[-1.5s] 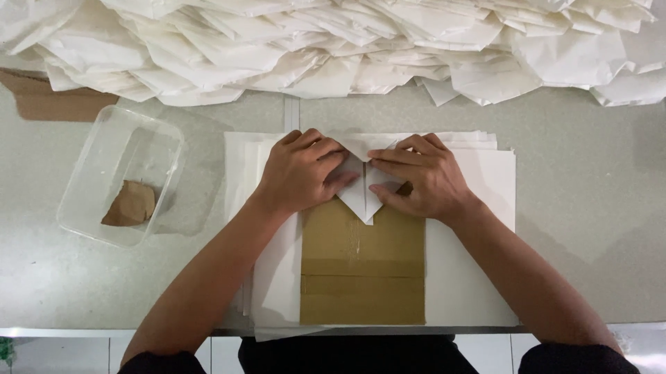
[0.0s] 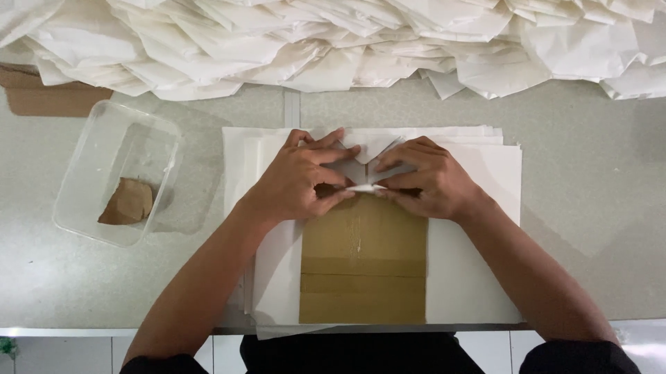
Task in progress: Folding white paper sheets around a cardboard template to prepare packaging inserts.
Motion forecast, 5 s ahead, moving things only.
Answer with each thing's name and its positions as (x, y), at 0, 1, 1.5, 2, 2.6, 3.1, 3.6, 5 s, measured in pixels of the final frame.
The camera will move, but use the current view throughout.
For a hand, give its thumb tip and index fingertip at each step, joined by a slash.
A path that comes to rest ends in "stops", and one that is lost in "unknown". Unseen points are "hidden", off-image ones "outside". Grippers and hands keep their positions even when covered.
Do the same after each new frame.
brown cardboard template: (363, 249) (363, 249) (363, 249) (363, 249) (363, 249) (364, 240) (363, 240) (354, 228)
white paper sheet: (364, 171) (366, 169) (367, 167) (368, 168) (365, 172) (367, 148) (364, 145) (359, 129)
left hand: (356, 196)/(349, 193) (357, 173)/(356, 162) (361, 171)/(360, 162) (358, 164)/(357, 160) (364, 186)/(356, 164) (349, 146)/(352, 136) (352, 139)/(348, 136) (354, 117)/(348, 126)
right hand: (377, 190)/(380, 189) (379, 172)/(384, 162) (380, 169)/(377, 150) (380, 168)/(377, 166) (367, 201)/(372, 167) (375, 150)/(386, 138) (367, 153)/(379, 134) (372, 103)/(378, 117)

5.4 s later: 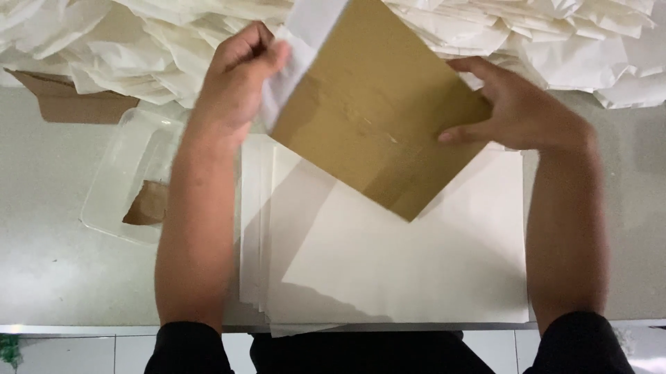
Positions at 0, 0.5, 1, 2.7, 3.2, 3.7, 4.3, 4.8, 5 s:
brown cardboard template: (380, 109) (432, 163) (381, 196) (381, 196) (381, 196) (381, 196) (386, 197) (388, 184) (381, 172)
white paper sheet: (300, 47) (212, 60) (360, 195) hidden hidden hidden hidden hidden hidden
left hand: (284, 49)/(265, 67) outside (370, 137)/(347, 146) outside outside (322, 24)/(317, 11) (347, 191)/(331, 138) (347, 180)/(320, 128) (338, 142)/(319, 124)
right hand: (442, 138)/(439, 69) (511, 171)/(492, 131) (451, 86)/(401, 119) unknown

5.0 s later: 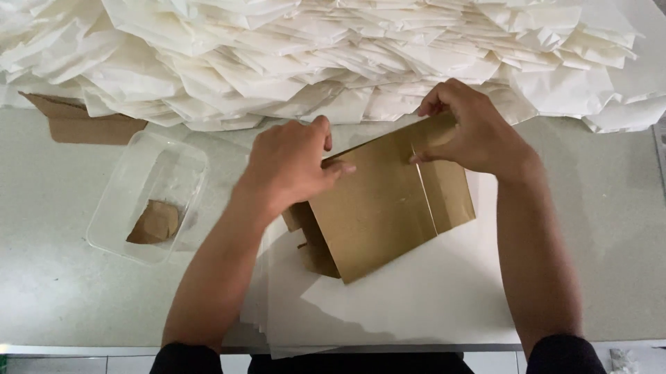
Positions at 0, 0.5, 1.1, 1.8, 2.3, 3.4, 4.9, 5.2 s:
brown cardboard template: (383, 199) (348, 200) (418, 201) (400, 203) (387, 198) (381, 198) (377, 181) (374, 172)
white paper sheet: (395, 286) (395, 286) (395, 286) (325, 253) (318, 253) (317, 253) (318, 246) (314, 244)
left hand: (341, 169)/(323, 151) (318, 145)/(341, 173) (313, 170)/(308, 161) (313, 199)/(307, 171) (304, 180)/(302, 171) (281, 177)/(277, 170) (278, 177)/(275, 162) (280, 178)/(276, 162)
right hand: (419, 161)/(421, 117) (363, 293)/(352, 202) (535, 141)/(509, 117) (489, 139)/(461, 118) (441, 123)/(427, 111) (423, 118)/(410, 98) (443, 106)/(451, 49) (448, 154)/(448, 135)

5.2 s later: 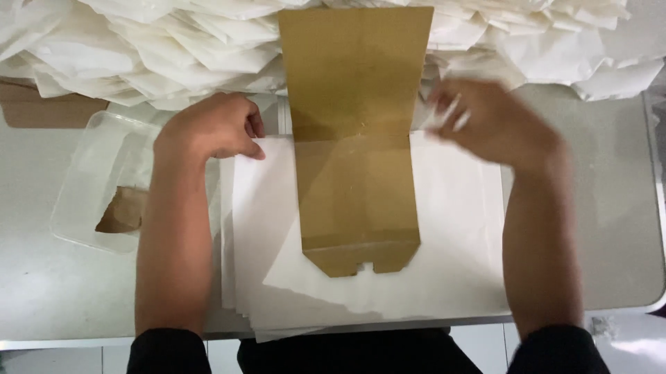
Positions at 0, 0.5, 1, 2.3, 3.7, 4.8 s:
brown cardboard template: (356, 154) (356, 154) (356, 154) (356, 154) (356, 154) (367, 88)
white paper sheet: (291, 226) (293, 225) (397, 236) (371, 227) (363, 228) (365, 227)
left hand: (261, 159)/(255, 143) (260, 151)/(264, 132) (322, 157)/(337, 147) (327, 144)/(324, 163) (348, 222)/(351, 178) (363, 250)/(371, 194)
right hand: (436, 128)/(436, 108) (449, 150)/(446, 127) (393, 156)/(388, 149) (378, 182)/(359, 167) (370, 177)/(364, 149) (406, 112)/(419, 85)

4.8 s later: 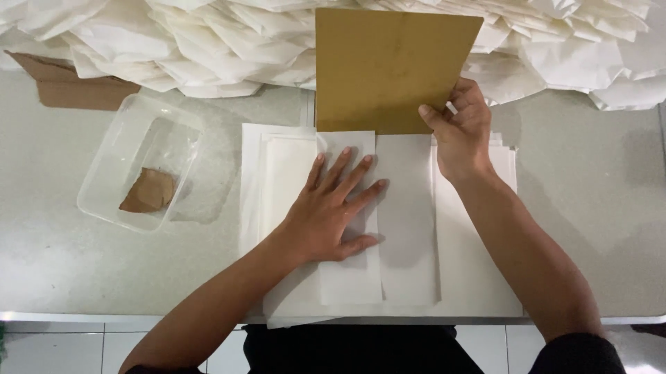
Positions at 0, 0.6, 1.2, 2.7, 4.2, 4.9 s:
left hand: (375, 241)/(386, 186) (379, 245)/(387, 187) (355, 197)/(358, 172) (373, 253)/(376, 209) (385, 171)/(408, 157) (390, 181)/(413, 156)
right hand: (424, 109)/(438, 82) (421, 109)/(439, 85) (364, 156)/(358, 152) (374, 145)/(371, 137) (417, 309)/(419, 262) (418, 181)/(443, 147)

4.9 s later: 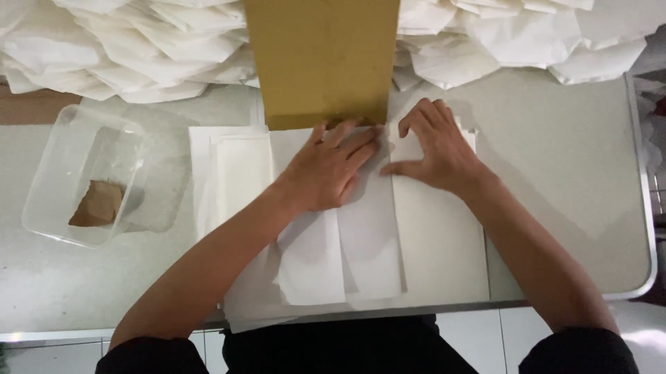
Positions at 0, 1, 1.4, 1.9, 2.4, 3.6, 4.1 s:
brown cardboard template: (325, 71) (325, 71) (325, 71) (325, 71) (325, 71) (314, 114) (326, 159)
white paper sheet: (338, 218) (335, 220) (331, 212) (334, 211) (334, 214) (336, 213) (378, 260)
left hand: (353, 174)/(375, 147) (318, 156)/(330, 142) (294, 210)/(288, 172) (286, 188)/(273, 150) (323, 277)/(308, 254) (345, 222)/(350, 195) (351, 254)/(348, 268)
right hand: (381, 172)/(404, 135) (344, 238)/(331, 209) (333, 222)/(333, 206) (336, 209)/(335, 201) (334, 197)/(340, 189) (404, 136)/(402, 122) (394, 199)/(377, 158)

